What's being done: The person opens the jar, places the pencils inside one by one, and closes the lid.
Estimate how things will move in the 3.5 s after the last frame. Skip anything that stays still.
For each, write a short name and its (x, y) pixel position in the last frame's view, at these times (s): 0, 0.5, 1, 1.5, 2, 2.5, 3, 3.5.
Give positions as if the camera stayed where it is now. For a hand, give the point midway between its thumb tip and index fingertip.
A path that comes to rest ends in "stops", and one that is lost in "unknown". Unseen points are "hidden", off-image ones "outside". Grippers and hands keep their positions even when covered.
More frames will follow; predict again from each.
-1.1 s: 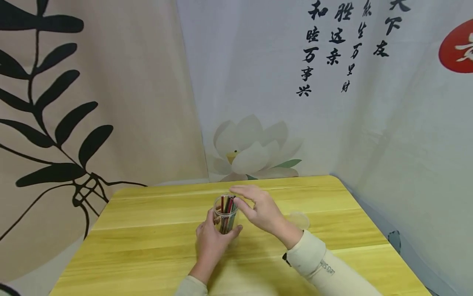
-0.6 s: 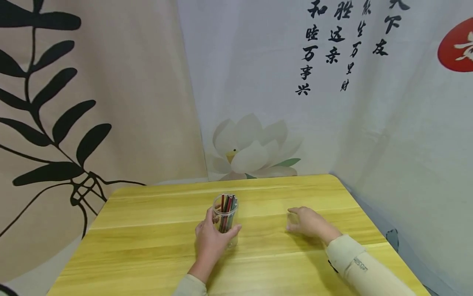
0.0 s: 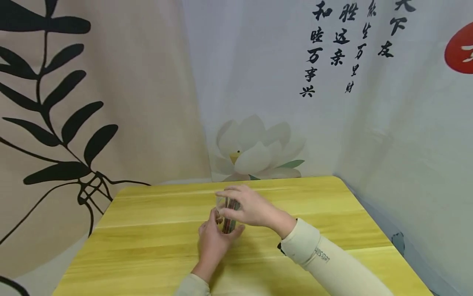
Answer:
clear round plastic lid: (226, 200) (225, 203) (232, 205) (239, 204) stops
clear jar of colored pencils: (228, 220) (228, 222) (233, 225) (237, 226) stops
left hand: (230, 217) (228, 217) (229, 223) (237, 221) stops
right hand: (217, 200) (216, 204) (221, 205) (228, 203) (233, 210) (233, 210) (232, 209) (228, 209)

